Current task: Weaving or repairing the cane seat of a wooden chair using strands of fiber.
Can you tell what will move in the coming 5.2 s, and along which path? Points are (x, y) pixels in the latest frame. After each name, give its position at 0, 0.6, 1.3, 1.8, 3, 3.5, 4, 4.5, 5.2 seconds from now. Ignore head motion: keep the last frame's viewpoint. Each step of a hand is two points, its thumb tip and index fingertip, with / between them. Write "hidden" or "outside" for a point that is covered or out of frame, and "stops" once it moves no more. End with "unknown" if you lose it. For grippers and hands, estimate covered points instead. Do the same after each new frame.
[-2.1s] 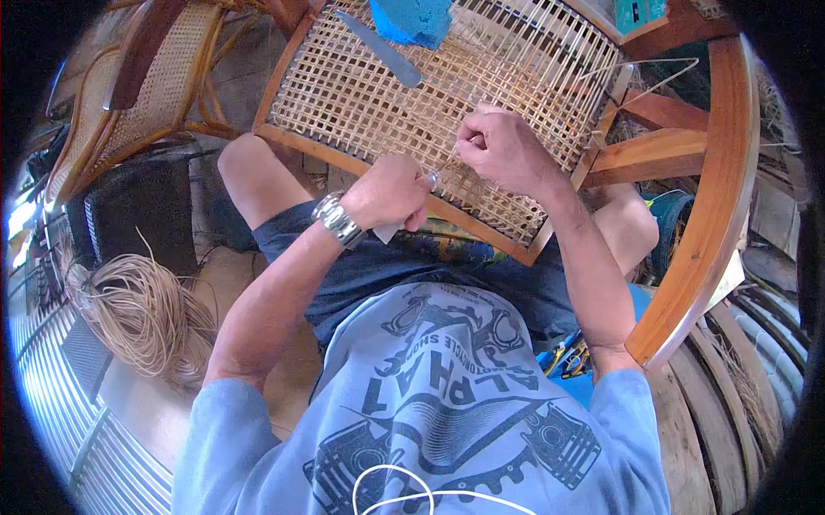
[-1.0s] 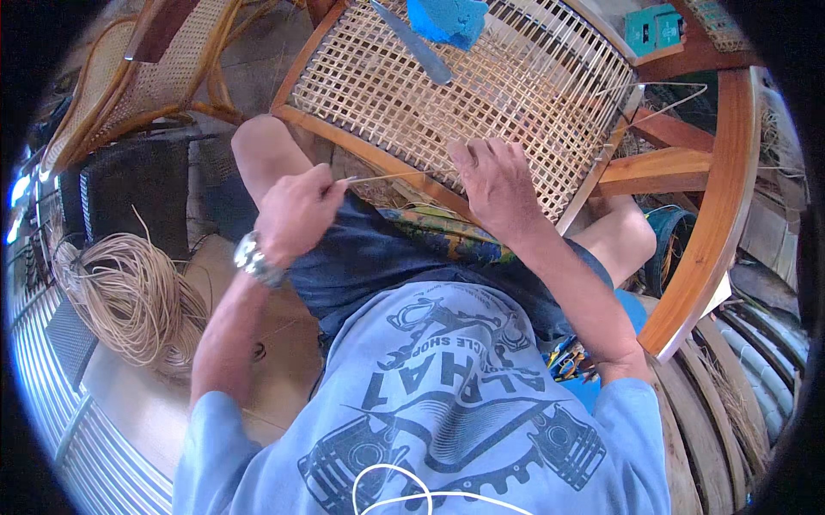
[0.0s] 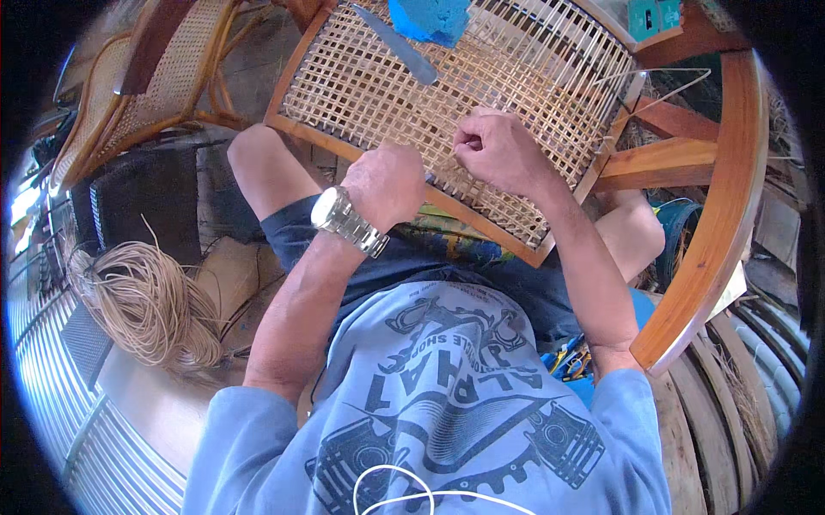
flat pointed metal blade tool: hidden hidden (318, 200) (357, 175) (200, 164) (523, 166) (505, 209) (250, 139) hidden
long thin cane strand: (442, 160) (436, 163) (377, 187) hidden (379, 187) stops
left hand: (413, 177)/(399, 181) (427, 181)/(411, 188) (334, 194)/(316, 204) (386, 177)/(363, 179) (240, 153)/(231, 166) (525, 185)/(525, 149) (511, 225)/(505, 194) (275, 123)/(246, 126) (275, 102)/(275, 112)
right hand: (465, 145)/(466, 143) (461, 151)/(463, 150) (453, 173)/(453, 169) (412, 146)/(412, 140) (609, 268)/(606, 263) (551, 237)/(568, 214) (583, 208)/(597, 191) (622, 198)/(639, 189) (645, 143)/(653, 144)

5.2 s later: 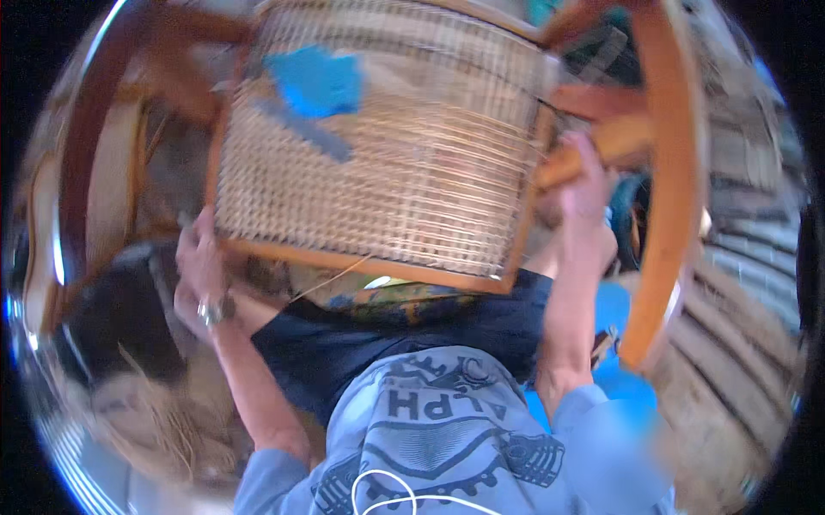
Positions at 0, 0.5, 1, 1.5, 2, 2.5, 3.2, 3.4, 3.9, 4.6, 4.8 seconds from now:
wooden armchair with cane seat: (380, 144) (371, 135) (297, 115) (247, 138) (249, 171) (261, 160) (263, 160) (259, 160) (267, 161) (298, 137) (310, 129)
short cane scraps: hidden hidden hidden hidden hidden hidden hidden hidden hidden (511, 167) (559, 210)
left hand: (206, 212)/(209, 219) (196, 213)/(199, 207) (167, 212)/(173, 205) (158, 202)/(179, 202) (154, 208)/(172, 209) (148, 211)/(165, 209) (150, 222)/(169, 220) (150, 222)/(170, 220) (152, 224)/(170, 219) (163, 204)/(191, 203) (172, 206)/(188, 220)
right hand: (575, 138)/(582, 135) (554, 108)/(585, 97) (548, 194)/(547, 153) (505, 232)/(504, 235) (493, 215)/(497, 215) (520, 191)/(519, 188) (467, 144)/(467, 139) (442, 155)/(442, 148) (447, 170)/(449, 170) (513, 157)/(513, 158) (568, 202)/(567, 204)

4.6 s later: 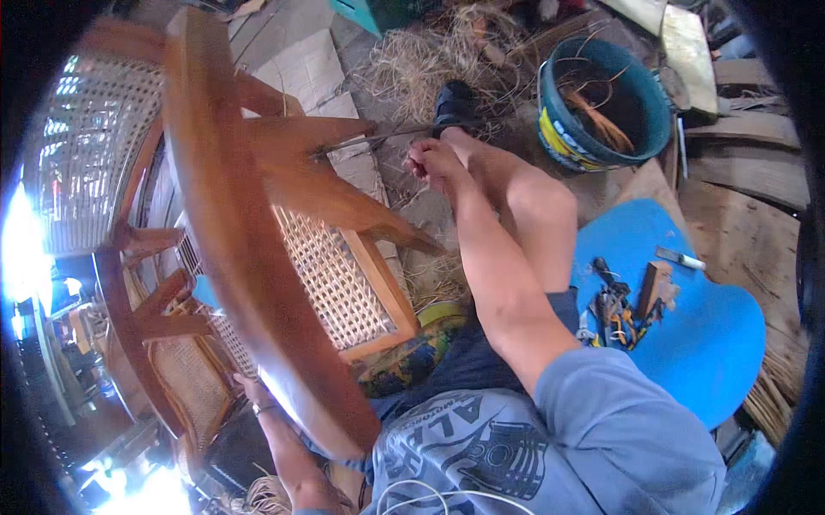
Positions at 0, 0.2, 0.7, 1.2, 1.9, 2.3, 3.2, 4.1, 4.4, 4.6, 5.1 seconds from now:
flat pointed metal blade tool: hidden hidden (315, 415) (325, 416) (346, 436) (352, 434) (337, 419) (345, 433) (346, 428) stops
short cane scraps: (415, 160) (444, 170) (380, 399) (343, 407) (354, 415) (360, 410) (341, 394) (342, 411) (343, 408) (350, 408) (352, 403)
left hand: (234, 369)/(253, 357) (239, 368)/(257, 368) (321, 405)/(332, 396) (334, 417)/(348, 407) (346, 424)/(357, 417) (352, 419)/(363, 417) (343, 410)/(348, 401) (332, 415)/(345, 416) (334, 409)/(343, 406) stops
right hand: (407, 152)/(410, 151) (444, 154)/(445, 157) (363, 384)/(365, 381) (331, 394)/(332, 388) (348, 403)/(345, 396) (355, 398)/(349, 393) (356, 388)/(355, 384) (356, 414)/(358, 410) (357, 410)/(358, 409) (353, 408)/(355, 409) (357, 399)/(365, 401)

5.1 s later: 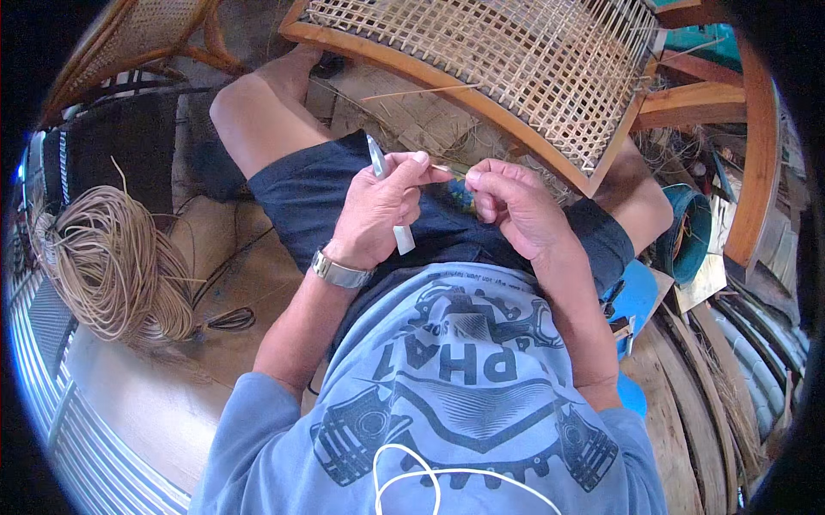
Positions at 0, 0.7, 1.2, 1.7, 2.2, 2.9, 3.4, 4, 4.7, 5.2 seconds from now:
flat pointed metal blade tool: (388, 191) (399, 158) (482, 107) (524, 91) (531, 73) (529, 77) (526, 74) (539, 69) (300, 162) hidden
short cane scraps: (449, 171) (484, 144) (534, 124) (557, 94) (561, 88) (559, 89) (559, 86) (562, 71) hidden hidden
left hand: (420, 156)/(427, 164) (443, 138)/(440, 140) (518, 124)/(504, 119) (542, 94)/(522, 99) (544, 82)/(522, 89) (544, 87)/(524, 93) (546, 84)/(525, 94) (556, 73)/(528, 76) (339, 148)/(306, 176) (202, 182)/(202, 192)
right hand: (472, 175)/(473, 186) (521, 143)/(512, 152) (545, 107)/(542, 115) (573, 100)/(575, 105) (581, 92)/(581, 98) (578, 90)/(580, 96) (577, 86)/(579, 94) (575, 70)/(579, 79) (401, 166)/(414, 154) (442, 136)/(448, 126)

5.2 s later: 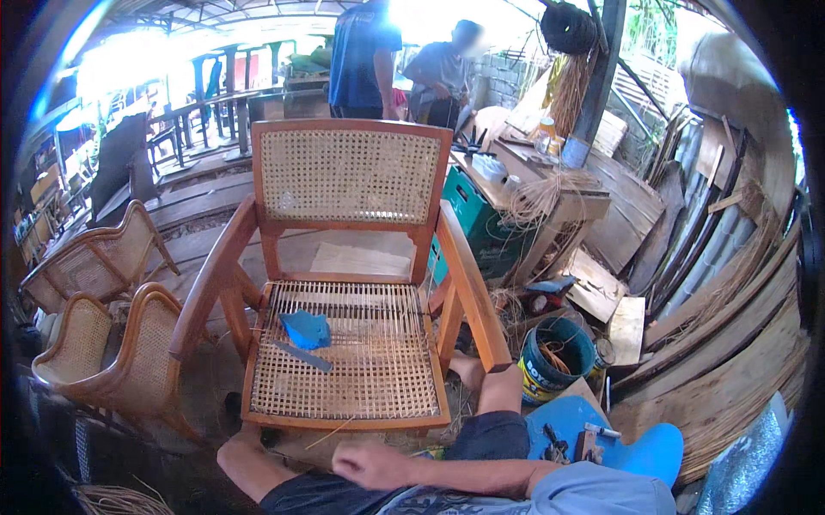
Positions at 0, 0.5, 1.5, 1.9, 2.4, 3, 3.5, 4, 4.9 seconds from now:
flat pointed metal blade tool: hidden hidden (331, 432) (323, 435) (327, 472) (423, 411) (401, 396) (370, 395) (370, 399)
long thin cane strand: (330, 433) (335, 429) (345, 423) (345, 423) (330, 419) (349, 419) (338, 416) stops
left hand: (214, 514)/outside (351, 432)/(327, 423) (337, 434)/(325, 435) (337, 429)/(329, 443) (306, 448)/(331, 448) (342, 428)/(330, 432) (336, 420)/(327, 431) stops
right hand: (339, 468)/(342, 462) (411, 401)/(412, 396) (412, 391)/(410, 389) (398, 424)/(397, 421) (362, 467)/(357, 465) (421, 418)/(417, 430) (392, 398)/(393, 397) (360, 399)/(358, 397) (359, 405)/(355, 405)

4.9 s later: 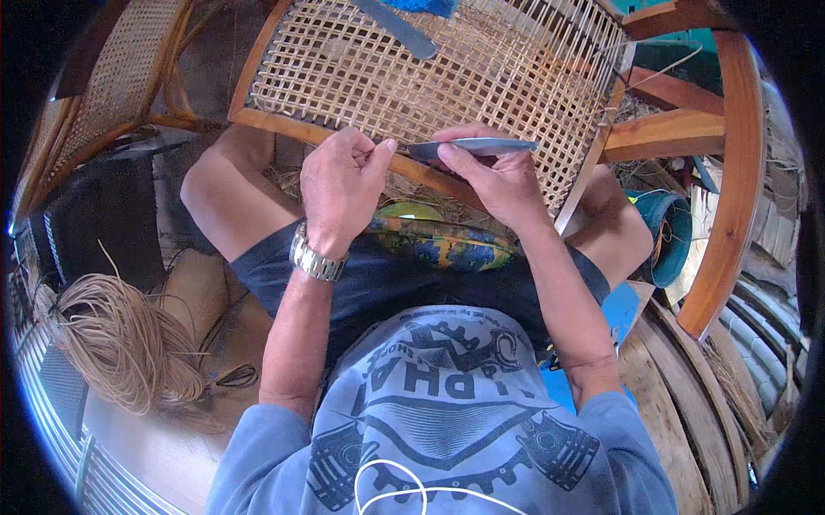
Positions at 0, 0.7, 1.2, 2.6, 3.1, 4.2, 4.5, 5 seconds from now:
flat pointed metal blade tool: (472, 148) (464, 141) (369, 213) (312, 223) (338, 239) (375, 221) (376, 208) (396, 210)
left hand: (390, 146)/(369, 158) (499, 306)/(480, 297) (359, 178)/(382, 177) (348, 208)/(350, 205) (374, 217)/(366, 203) (412, 197)/(411, 195) (400, 166)/(401, 176) (414, 149)/(402, 166)
right hand: (446, 150)/(439, 143) (436, 143)/(430, 144) (401, 234)/(413, 221) (437, 163)/(441, 153) (434, 159)/(432, 150) (434, 157)/(432, 142) (412, 150)/(414, 142) (515, 190)/(524, 177)

